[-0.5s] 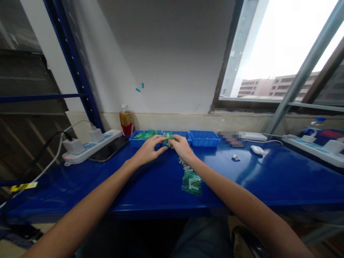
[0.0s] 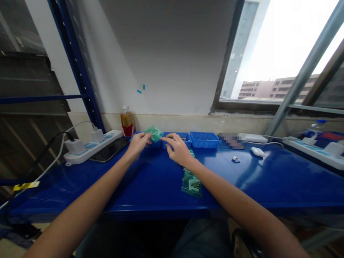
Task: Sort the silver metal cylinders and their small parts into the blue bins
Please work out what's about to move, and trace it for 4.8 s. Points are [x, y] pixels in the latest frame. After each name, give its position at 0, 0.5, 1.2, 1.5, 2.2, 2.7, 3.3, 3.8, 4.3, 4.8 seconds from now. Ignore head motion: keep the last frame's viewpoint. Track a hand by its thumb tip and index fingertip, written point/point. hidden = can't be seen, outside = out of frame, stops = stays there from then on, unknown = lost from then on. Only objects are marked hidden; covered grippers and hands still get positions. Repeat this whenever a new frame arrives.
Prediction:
green plastic parts bag: [155, 134] [141, 133] hidden hidden hidden hidden hidden hidden hidden hidden
green plastic parts bag: [192, 183] [192, 183] [188, 181] [172, 142] [170, 140] [151, 130] hidden hidden hidden hidden
green plastic parts bag: [191, 153] [191, 153] [191, 153] hidden hidden hidden hidden [185, 153] stops
left hand: [152, 133]/[151, 138] [138, 133]/[135, 133] [141, 132]/[137, 134] [153, 133]/[156, 142] [171, 149]/[172, 151] [145, 131]/[145, 129] [134, 136]/[134, 135] [144, 136]/[137, 142] [147, 135]/[145, 138] [167, 152]/[167, 155]
right hand: [168, 145]/[159, 139] [165, 145]/[161, 139] [192, 186]/[182, 168] [178, 146]/[175, 145] [174, 145]/[171, 146] [169, 149]/[166, 147] [170, 149]/[169, 147] [189, 157]/[186, 150] [187, 155]/[185, 151] [186, 152]/[185, 152]

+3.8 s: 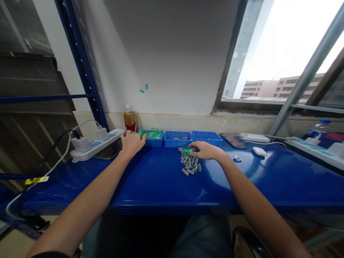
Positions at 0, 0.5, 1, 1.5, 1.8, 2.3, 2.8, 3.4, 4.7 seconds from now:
green plastic parts bag: [187, 151] [185, 151] [184, 152] [176, 143] [173, 146] [180, 142] [150, 126] [151, 133] hidden
left hand: [147, 135]/[140, 141] [149, 134]/[147, 137] [169, 151]/[169, 154] [172, 148]/[170, 154] [171, 142]/[170, 152] [178, 155]/[181, 150] [180, 162]/[182, 156] [178, 165]/[179, 165] [170, 151]/[170, 152]
right hand: [190, 155]/[188, 149] [188, 154]/[186, 150] [187, 151]/[187, 151] [181, 147]/[178, 140] [180, 150]/[174, 148] [180, 140]/[179, 144] [156, 126]/[151, 122] [158, 136]/[156, 133] [175, 152]/[174, 148]

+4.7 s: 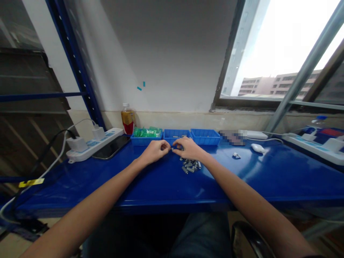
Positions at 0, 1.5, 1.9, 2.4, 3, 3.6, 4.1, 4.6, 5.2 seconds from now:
silver metal cylinder: [171, 148] [168, 143] [181, 135] hidden hidden hidden hidden hidden hidden
left hand: [169, 150]/[170, 151] [169, 142]/[169, 145] [172, 148]/[173, 148] [179, 161]/[182, 159] [178, 158]/[176, 157] [172, 141]/[168, 141] [171, 141]/[167, 142] [170, 146]/[170, 146] [169, 143]/[169, 139]
right hand: [174, 151]/[173, 147] [170, 147]/[170, 140] [182, 136]/[183, 138] [204, 133]/[205, 135] [200, 131]/[202, 133] [171, 144]/[172, 142] [171, 145]/[172, 144] [172, 146]/[172, 145] [172, 141]/[173, 148]

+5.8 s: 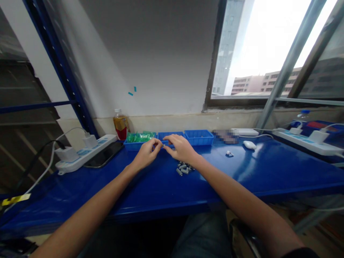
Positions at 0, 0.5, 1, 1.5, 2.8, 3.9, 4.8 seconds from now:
left hand: [162, 145]/[162, 146] [166, 151]/[167, 153] [173, 158]/[175, 159] [165, 145]/[163, 144] [175, 160]/[178, 158] [167, 144]/[166, 144] [166, 143]/[166, 150]
right hand: [165, 148]/[163, 141] [168, 142]/[170, 145] [197, 133]/[198, 135] [168, 149]/[166, 146] [186, 133]/[186, 136] [169, 148]/[167, 147] [168, 146]/[167, 145]

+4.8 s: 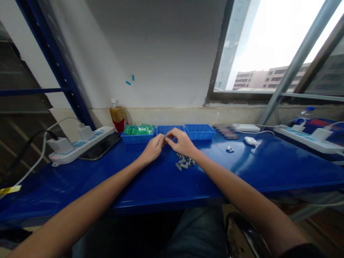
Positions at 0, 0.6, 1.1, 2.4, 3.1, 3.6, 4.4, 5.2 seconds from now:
left hand: [165, 136]/[166, 144] [166, 137]/[165, 145] [165, 136]/[164, 145] [175, 157]/[177, 153] [166, 138]/[166, 136] [168, 142]/[165, 140] [166, 140]/[167, 138] [169, 141]/[171, 146]
right hand: [167, 140]/[166, 139] [168, 141]/[167, 141] [167, 141]/[165, 142] [176, 133]/[176, 134] [171, 135]/[171, 141] [166, 137]/[167, 144] [169, 135]/[168, 142] [173, 132]/[173, 135]

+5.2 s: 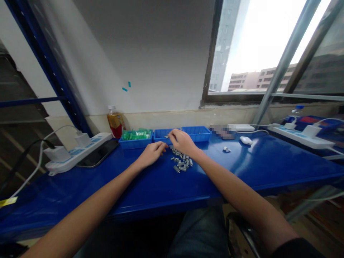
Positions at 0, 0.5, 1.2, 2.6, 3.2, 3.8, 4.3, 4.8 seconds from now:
silver metal cylinder: hidden hidden [169, 151] [163, 143] [164, 141] [164, 141] stops
left hand: [167, 145]/[169, 149] [169, 158]/[171, 159] [165, 153]/[167, 154] [163, 145]/[165, 145] [164, 142]/[166, 142] [164, 143]/[165, 142] [164, 142]/[163, 141] [163, 142]/[162, 141]
right hand: [170, 135]/[170, 138] [192, 130]/[193, 132] [172, 136]/[172, 134] [165, 145]/[165, 142] [164, 144]/[165, 143] [165, 144]/[164, 142] [165, 145]/[166, 143] [166, 145]/[167, 146]

